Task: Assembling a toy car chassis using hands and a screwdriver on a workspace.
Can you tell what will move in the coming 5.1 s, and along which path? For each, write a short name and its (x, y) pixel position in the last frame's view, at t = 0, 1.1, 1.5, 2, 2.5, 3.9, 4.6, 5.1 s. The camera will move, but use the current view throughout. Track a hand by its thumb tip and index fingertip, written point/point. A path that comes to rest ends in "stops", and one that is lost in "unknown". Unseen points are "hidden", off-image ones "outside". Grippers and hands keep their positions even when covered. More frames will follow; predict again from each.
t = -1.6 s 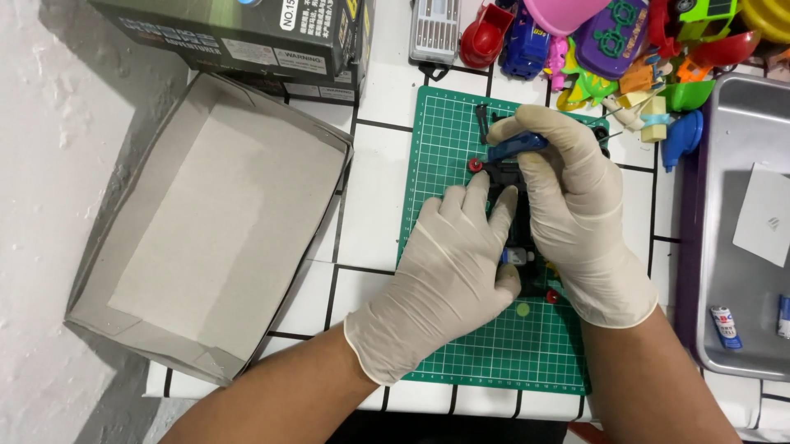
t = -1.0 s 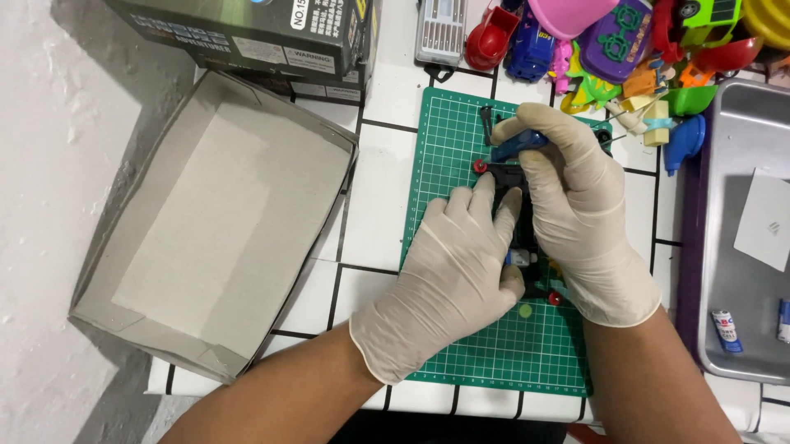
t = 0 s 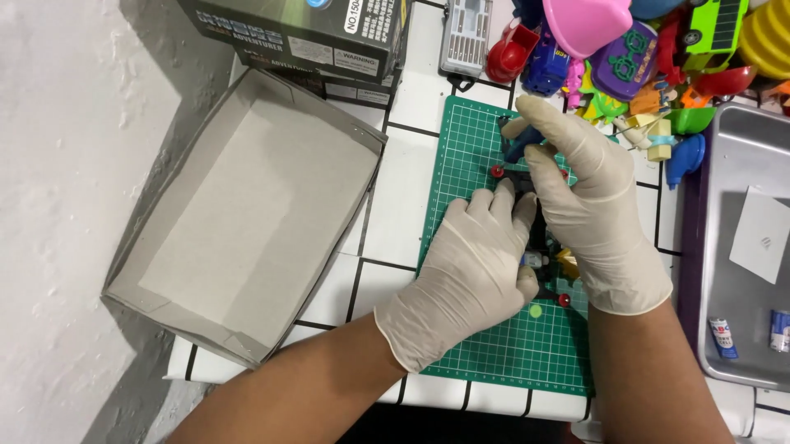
blue-handled screwdriver: (521, 144) (523, 146) (647, 177) (642, 329) (620, 323) (602, 324) (602, 328) (605, 333)
left hand: (524, 270)/(526, 198) (528, 267)/(522, 202) (527, 267)/(530, 192) (542, 275)/(527, 192) (544, 294)/(526, 189) stops
right hand: (535, 145)/(521, 104) (519, 154)/(521, 113) (655, 180)/(702, 141) (653, 339)/(693, 326) (631, 338)/(664, 324) (614, 336)/(644, 324) (614, 340)/(644, 335) (627, 359)/(649, 336)

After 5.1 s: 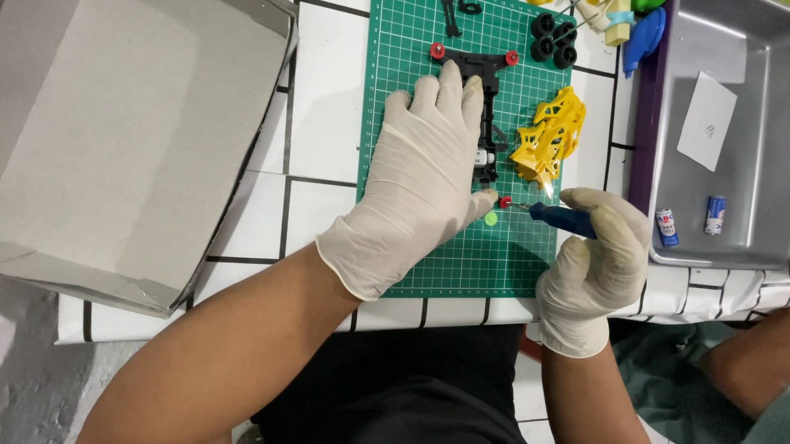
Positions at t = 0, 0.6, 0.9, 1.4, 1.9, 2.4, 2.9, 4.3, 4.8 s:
blue-handled screwdriver: (558, 218) (557, 220) (559, 220) (608, 200) (511, 195) (454, 210) (448, 204) (434, 233) (452, 237)
black toy car chassis with red rollers: (486, 128) (486, 128) (486, 128) (474, 126) (470, 121) (477, 117) stops
left hand: (497, 201)/(472, 73) (496, 201)/(473, 73) (496, 199)/(472, 73) (474, 157)/(457, 98) (466, 173)/(469, 68) (460, 170)/(458, 90) (464, 170)/(459, 86) (465, 172)/(454, 95) (464, 174)/(459, 87)
right hand: (580, 242)/(603, 213) (578, 239)/(600, 211) (565, 229)/(603, 207) (645, 205)/(672, 174) (523, 201)/(565, 154) (472, 219)/(484, 192) (464, 212)/(473, 188) (449, 230)/(443, 235) (440, 253)/(470, 232)

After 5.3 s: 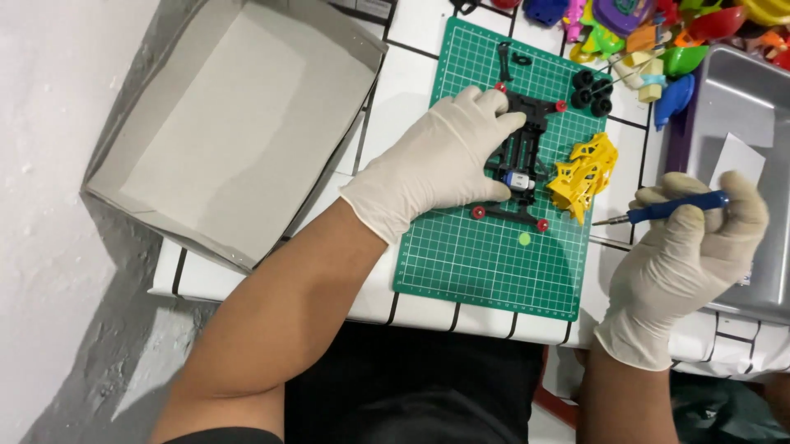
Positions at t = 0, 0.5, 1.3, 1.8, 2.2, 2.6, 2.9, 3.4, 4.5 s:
blue-handled screwdriver: (667, 208) (669, 216) (671, 215) outside (767, 207) (760, 209) (772, 218) outside outside
black toy car chassis with red rollers: (520, 158) (519, 157) (525, 173) (520, 173) (520, 173) (520, 173) (520, 173) (520, 173) (503, 171)
left hand: (507, 200)/(522, 122) (526, 214)/(534, 107) (575, 165)/(549, 80) (593, 167)/(610, 26) (526, 115)/outside (457, 24)/(539, 42) (547, 114)/(495, 143) (512, 110)/(479, 141) (521, 132)/(538, 104)
right hand: (688, 203)/(728, 181) (672, 210)/(725, 191) (670, 211)/(706, 199) outside (768, 213)/(768, 197) (756, 217)/(762, 197) outside/(783, 196) (616, 140)/(625, 179) (593, 113)/(612, 77)

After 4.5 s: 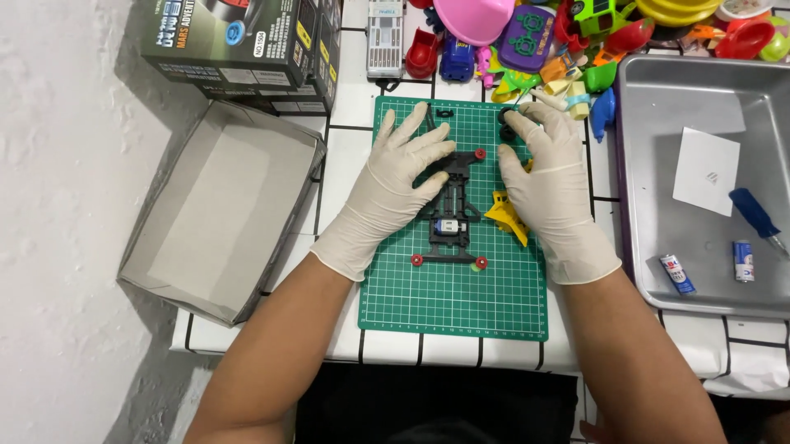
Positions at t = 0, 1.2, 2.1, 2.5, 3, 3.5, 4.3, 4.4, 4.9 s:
black toy car chassis with red rollers: (449, 207) (448, 208) (435, 212) (428, 218) (427, 221) (420, 222) (408, 222) stops
black wheel on metal axle: (507, 133) (510, 136) (529, 168) (528, 170) (527, 172) hidden hidden hidden hidden
left hand: (450, 173)/(456, 147) (447, 176)/(449, 159) (416, 189)/(417, 164) (405, 199)/(394, 179) (425, 198)/(418, 186) (414, 194)/(406, 194) (409, 190)/(397, 192) (406, 191)/(395, 192) (399, 197)/(391, 196)
right hand: (504, 145)/(508, 114) (521, 144)/(524, 112) (554, 140)/(537, 144) (554, 141)/(536, 146) (552, 143)/(533, 146) (465, 226)/(470, 221) (456, 233)/(459, 229) (456, 230)/(459, 226) (475, 205)/(473, 197)

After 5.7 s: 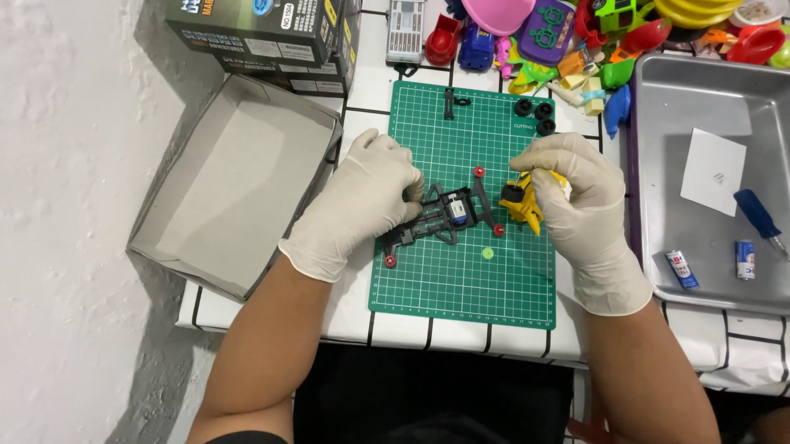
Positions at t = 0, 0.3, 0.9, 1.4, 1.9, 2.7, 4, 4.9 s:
black toy car chassis with red rollers: (434, 216) (448, 228) (448, 228) (448, 228) (448, 228) (448, 228) (461, 220) (471, 216)
black wheel on metal axle: (512, 192) (493, 196) (473, 180) (532, 169) (580, 145) (543, 160) (491, 264) (479, 240)
small light green gear: (488, 253) (488, 253) (488, 253) (488, 253) (491, 255) (459, 169) hidden hidden
left hand: (413, 208)/(407, 209) (459, 175)/(446, 168) (483, 183)/(471, 176) (499, 198)/(496, 181) (499, 246)/(500, 234) (470, 174)/(469, 160) (467, 191)/(464, 192) (464, 188)/(471, 184)
right hand: (532, 165)/(514, 165) (520, 173)/(500, 170) (501, 185)/(496, 161) (520, 161)/(532, 155) (557, 142)/(587, 139) (521, 167)/(543, 148) (488, 265)/(491, 261) (481, 246)/(483, 240)

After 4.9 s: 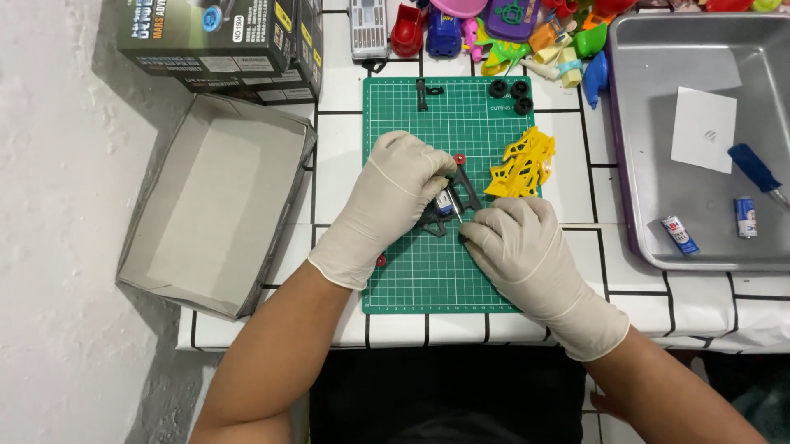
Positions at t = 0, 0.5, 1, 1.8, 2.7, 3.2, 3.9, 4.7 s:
black toy car chassis with red rollers: (432, 212) (434, 214) (435, 216) (436, 228) (389, 240) (389, 204) (398, 130) (401, 106)
black wheel on metal axle: (464, 231) (463, 228) (463, 226) (464, 222) (469, 203) (472, 124) (471, 116) (480, 116)
left hand: (444, 180)/(450, 174) (443, 178)/(452, 170) (442, 178)/(451, 172) (451, 191)/(442, 184) (425, 159)/(428, 156) (408, 121)/(406, 103) (409, 115)/(410, 109) (416, 119)/(416, 108)
right hand: (468, 237)/(468, 230) (470, 232)/(468, 226) (471, 232)/(468, 223) (473, 231)/(467, 220) (465, 211)/(472, 197) (468, 134)/(473, 107) (469, 127)/(480, 103) (477, 129)/(485, 101)

